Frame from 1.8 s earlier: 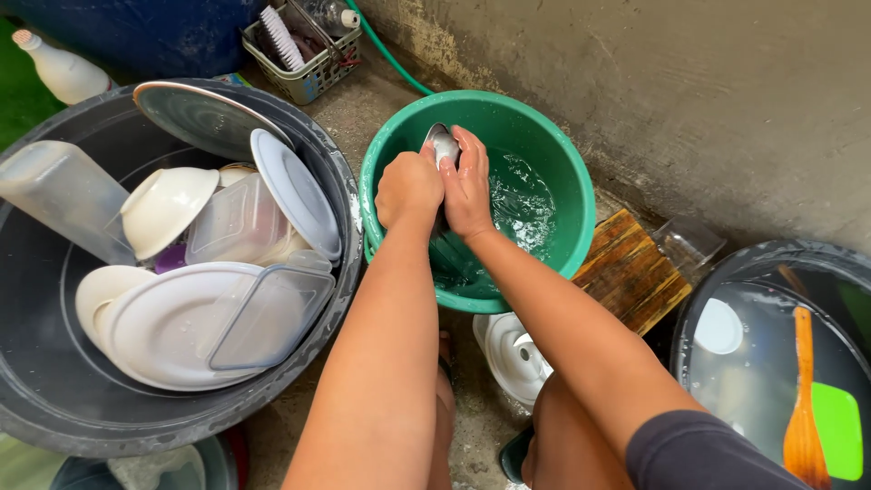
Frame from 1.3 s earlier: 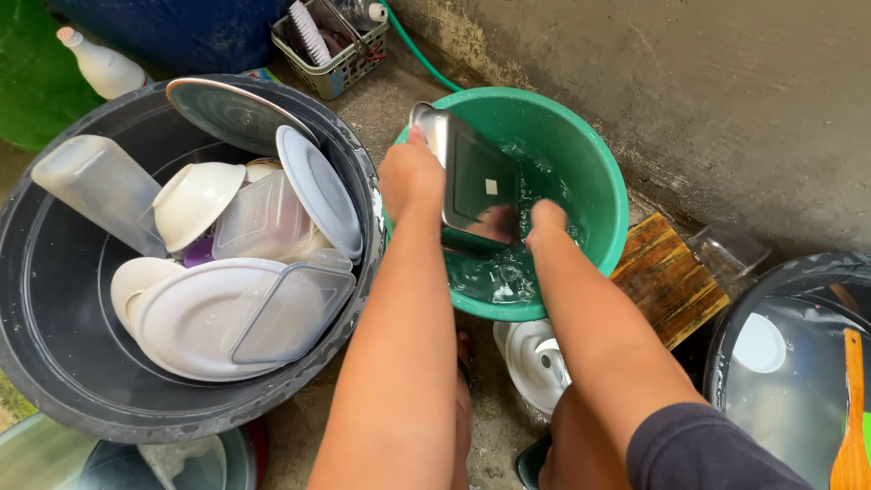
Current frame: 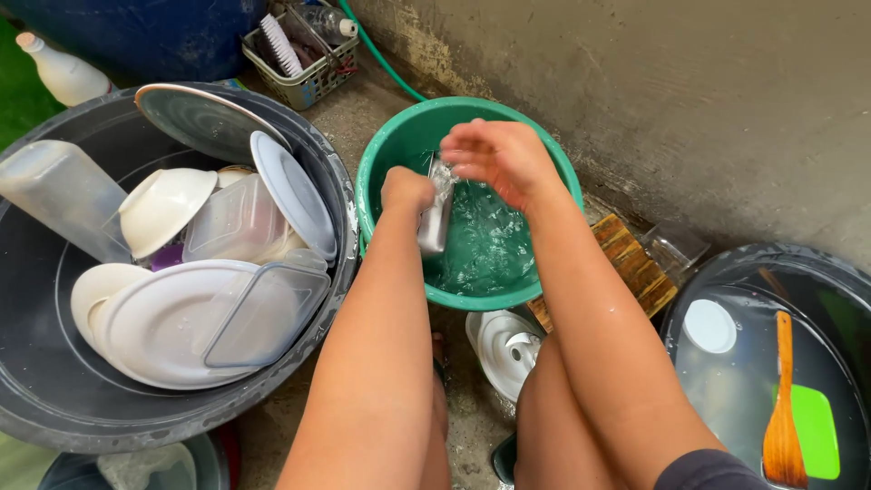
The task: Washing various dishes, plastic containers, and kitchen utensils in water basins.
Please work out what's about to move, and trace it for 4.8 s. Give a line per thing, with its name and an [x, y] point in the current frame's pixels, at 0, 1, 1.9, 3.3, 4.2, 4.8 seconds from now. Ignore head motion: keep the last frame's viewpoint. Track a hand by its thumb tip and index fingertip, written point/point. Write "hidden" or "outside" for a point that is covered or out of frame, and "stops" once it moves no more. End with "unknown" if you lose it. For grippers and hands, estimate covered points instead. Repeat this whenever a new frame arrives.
rectangular stainless steel tray: [437, 207] [424, 166] [440, 140] [309, 101] [132, 209] [140, 226]
left hand: [423, 188]/[419, 186] [314, 125]/[331, 158] [395, 148]/[368, 137] [279, 136]/[291, 144] [116, 246]/[177, 246] [112, 252]/[170, 258]
right hand: [476, 123]/[456, 139] [507, 153]/[490, 172] [529, 142]/[515, 143] [525, 152]/[532, 131] [442, 179]/[452, 159] [442, 181]/[453, 164]

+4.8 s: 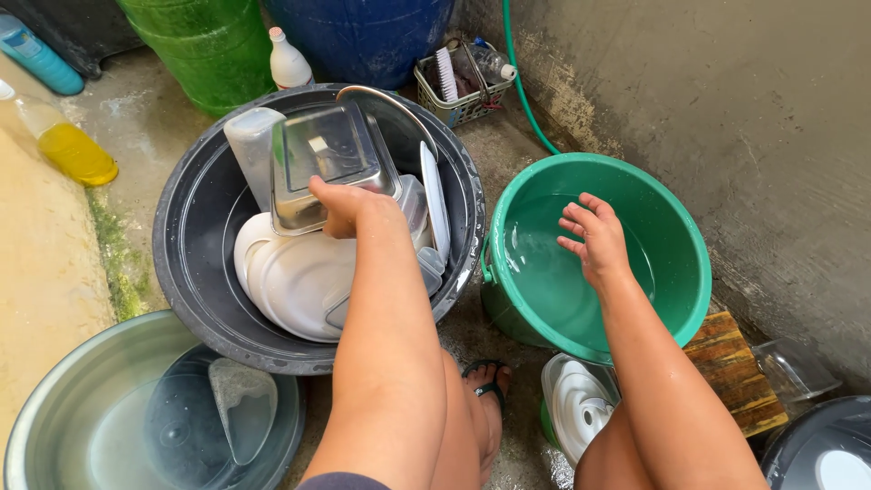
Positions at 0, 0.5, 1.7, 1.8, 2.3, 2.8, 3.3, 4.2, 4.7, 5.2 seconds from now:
rectangular stainless steel tray: [331, 163] [349, 173] hidden hidden hidden hidden hidden hidden hidden hidden
left hand: [310, 175]/[336, 196] [344, 170]/[358, 195] [794, 409]/[767, 395] [824, 459]/[795, 438] outside outside outside outside outside/[833, 480] outside
right hand: [572, 205]/[580, 195] [571, 207]/[579, 197] [811, 391]/[815, 380] [847, 434]/[847, 429] outside outside outside outside outside outside

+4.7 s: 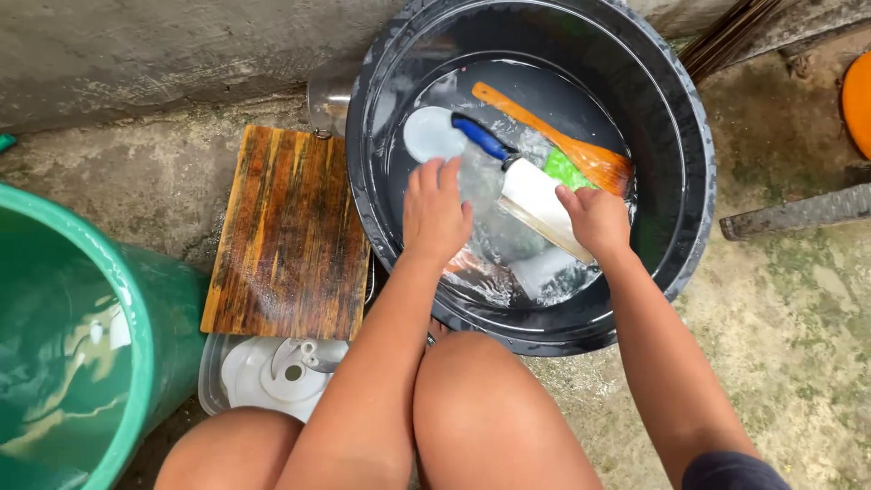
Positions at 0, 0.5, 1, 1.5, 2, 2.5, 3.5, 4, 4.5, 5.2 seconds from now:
cleaver with blue and black handle: [528, 188] [499, 230] [447, 218] [453, 191] [468, 175] [257, 143] outside outside outside outside
left hand: [466, 204]/[454, 163] [470, 233]/[461, 218] [451, 226]/[452, 234] [453, 198]/[457, 215] [469, 191]/[477, 186] [247, 182]/[267, 195] outside outside outside outside
right hand: [558, 191]/[573, 211] [537, 198]/[549, 213] [540, 187]/[527, 200] [535, 202]/[527, 204] [489, 181]/[495, 193] [305, 136]/[342, 47] outside [3, 365]/[42, 379] [46, 389]/[88, 387] outside

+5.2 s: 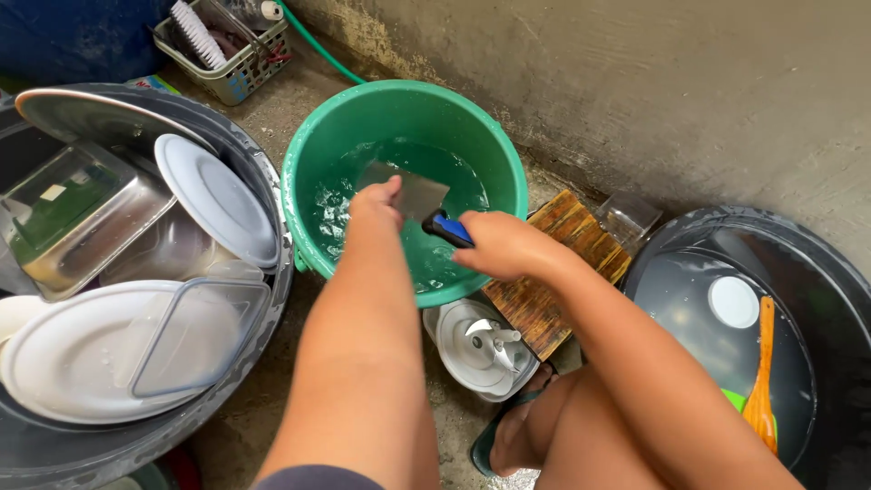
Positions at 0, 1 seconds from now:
left hand: [393, 177]/[390, 180] [377, 152]/[368, 157]
right hand: [457, 258]/[472, 234] [502, 243]/[498, 227]

